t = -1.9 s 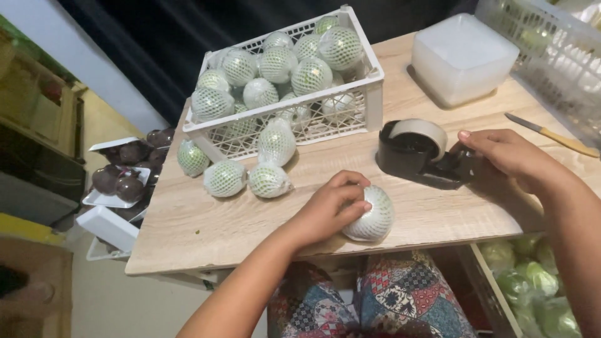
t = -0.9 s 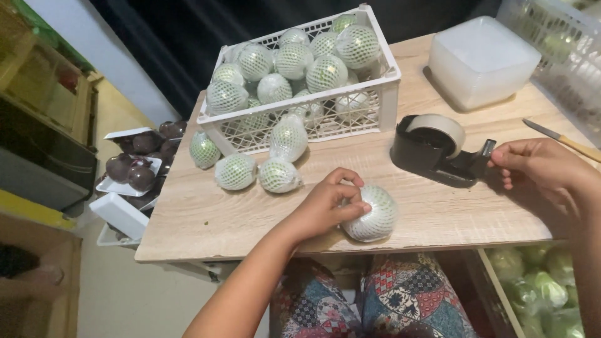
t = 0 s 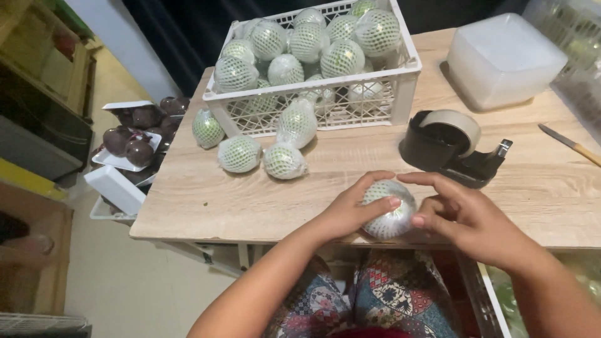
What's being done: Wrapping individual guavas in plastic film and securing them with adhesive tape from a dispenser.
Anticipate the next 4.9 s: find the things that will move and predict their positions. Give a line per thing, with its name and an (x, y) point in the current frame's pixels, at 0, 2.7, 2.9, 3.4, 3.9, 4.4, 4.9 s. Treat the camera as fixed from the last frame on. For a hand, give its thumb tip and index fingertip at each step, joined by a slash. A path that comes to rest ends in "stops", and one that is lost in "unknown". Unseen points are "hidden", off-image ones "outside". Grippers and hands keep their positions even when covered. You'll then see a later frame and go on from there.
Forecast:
guava in white foam net and film: (389, 208) (343, 11) stops
guava in white foam net and film: (284, 161) (291, 168) (294, 173) (363, 211) (369, 214) (366, 219) (361, 219)
left hand: (394, 201)/(395, 176) (289, 189)/(286, 148) (301, 193)/(287, 145) (370, 235)/(345, 193) (367, 237)/(366, 193) (359, 244)/(361, 196) (354, 243)/(357, 196)
right hand: (413, 219)/(396, 180) (414, 224)/(416, 206) (420, 223)/(423, 206) (372, 231)/(377, 189) (400, 211)/(394, 203) (392, 206)/(402, 197) (410, 211)/(392, 207)

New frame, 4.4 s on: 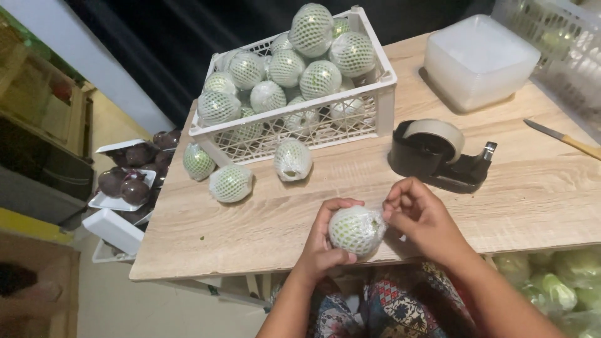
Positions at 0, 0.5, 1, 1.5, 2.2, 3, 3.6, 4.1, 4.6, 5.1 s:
guava in white foam net and film: (356, 230) (351, 231) (351, 231) (348, 229) (349, 228) (396, 317) (393, 318) (380, 262) (407, 286) (421, 305)
left hand: (352, 257)/(349, 208) (347, 257)/(345, 208) (348, 258)/(340, 207) (342, 258)/(340, 209) (344, 259)/(340, 209) (404, 295)/(407, 297) (376, 307)/(367, 305) (342, 236)/(341, 259) (397, 309)/(371, 310) outside/(420, 265)
right hand: (383, 214)/(391, 203) (400, 217)/(381, 215) (385, 225)/(385, 212) (406, 220)/(402, 217) (366, 229)/(359, 210) (387, 285)/(383, 291) (407, 337)/(379, 285) (370, 291)/(382, 239) (419, 282)/(400, 233) (429, 316)/(405, 234)

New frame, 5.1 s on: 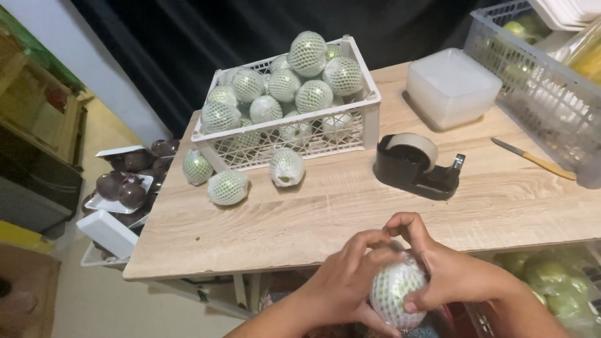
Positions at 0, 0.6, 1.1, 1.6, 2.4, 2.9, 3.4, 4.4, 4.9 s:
guava in white foam net and film: (399, 293) (334, 219) (331, 219) (324, 215) (316, 211) (316, 209) (308, 211) (351, 222) (353, 223)
left hand: (397, 337)/(398, 254) (331, 221)/(331, 198) (330, 220)/(327, 198) (313, 213)/(320, 197) (308, 204)/(301, 190) (294, 211)/(299, 195) (308, 209)/(291, 200) (358, 258)/(328, 192) (369, 243)/(349, 202)
right hand: (407, 305)/(387, 233) (447, 149)/(447, 170) (474, 160)/(474, 156) (466, 170)/(465, 178) (333, 225)/(331, 230) (321, 214)/(322, 222) (324, 220)/(324, 228) (360, 251)/(351, 199) (372, 214)/(374, 214)

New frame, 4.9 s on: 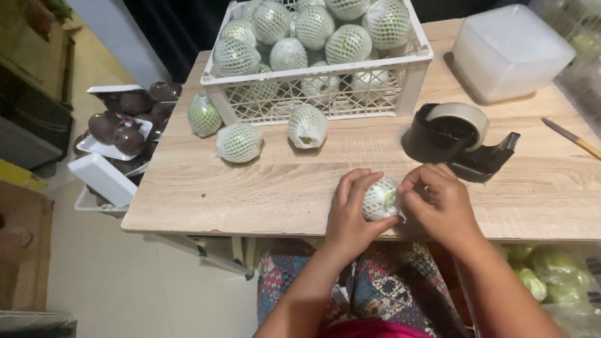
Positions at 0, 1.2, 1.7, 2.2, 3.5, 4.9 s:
guava in white foam net and film: (379, 199) (380, 197) (379, 199) (377, 198) (405, 243) (417, 227)
left hand: (395, 222)/(380, 175) (393, 220)/(373, 173) (379, 222)/(377, 178) (380, 216)/(380, 182) (407, 233)/(412, 208) (386, 217)/(383, 241)
right hand: (402, 191)/(405, 192) (418, 212)/(422, 213) (416, 224)/(416, 227) (414, 215)/(419, 199) (386, 220)/(390, 228) (418, 250)/(427, 203)

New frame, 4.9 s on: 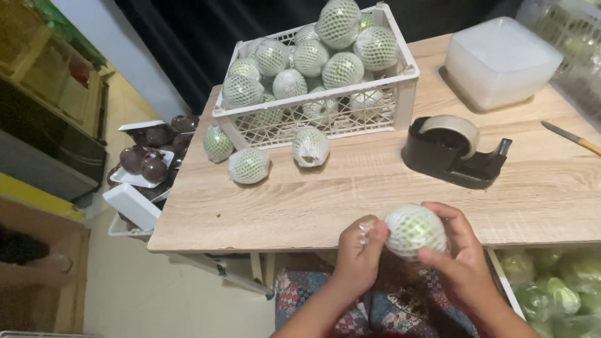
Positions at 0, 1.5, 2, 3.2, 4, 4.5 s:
guava in white foam net and film: (414, 232) (386, 219) (358, 197) (357, 193) stops
left hand: (381, 223)/(381, 246) (392, 235)/(385, 197) (352, 200)/(352, 179) (347, 193)/(353, 181) (357, 194)/(349, 167) (356, 200)/(346, 172)
right hand: (417, 255)/(424, 209) (468, 196)/(450, 184) (482, 144)/(493, 154) (525, 153)/(541, 160) (367, 202)/(364, 171) (369, 200)/(366, 176)

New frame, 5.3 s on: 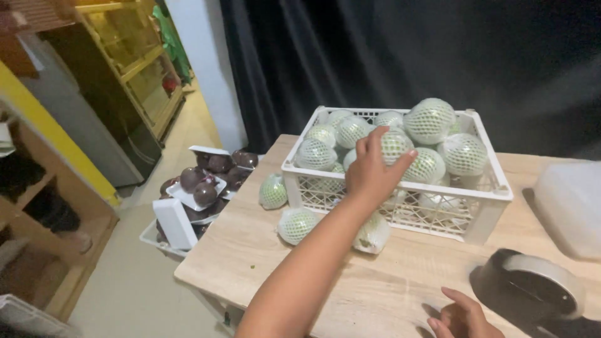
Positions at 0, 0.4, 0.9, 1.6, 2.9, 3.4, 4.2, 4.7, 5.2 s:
guava in white foam net and film: (393, 147) (387, 170) stops
guava in white foam net and film: (299, 226) (299, 226) (325, 243) (416, 308) (416, 307) (417, 307) (409, 296) (410, 302) (407, 302)
left hand: (413, 153)/(387, 131) (341, 203)/(338, 178) (342, 272)/(308, 211) (422, 335)/(407, 275) (409, 313)/(408, 282) (422, 328)/(406, 279) (416, 324)/(391, 265) (416, 329)/(397, 270) (419, 330)/(393, 273)
right hand: (433, 316)/(447, 286) (437, 322)/(449, 290) (436, 321)/(443, 297) (432, 323)/(435, 305) (455, 331)/(463, 301) (476, 312)/(495, 316) (442, 328)/(454, 300) (434, 319)/(442, 312) (417, 300)/(422, 299)

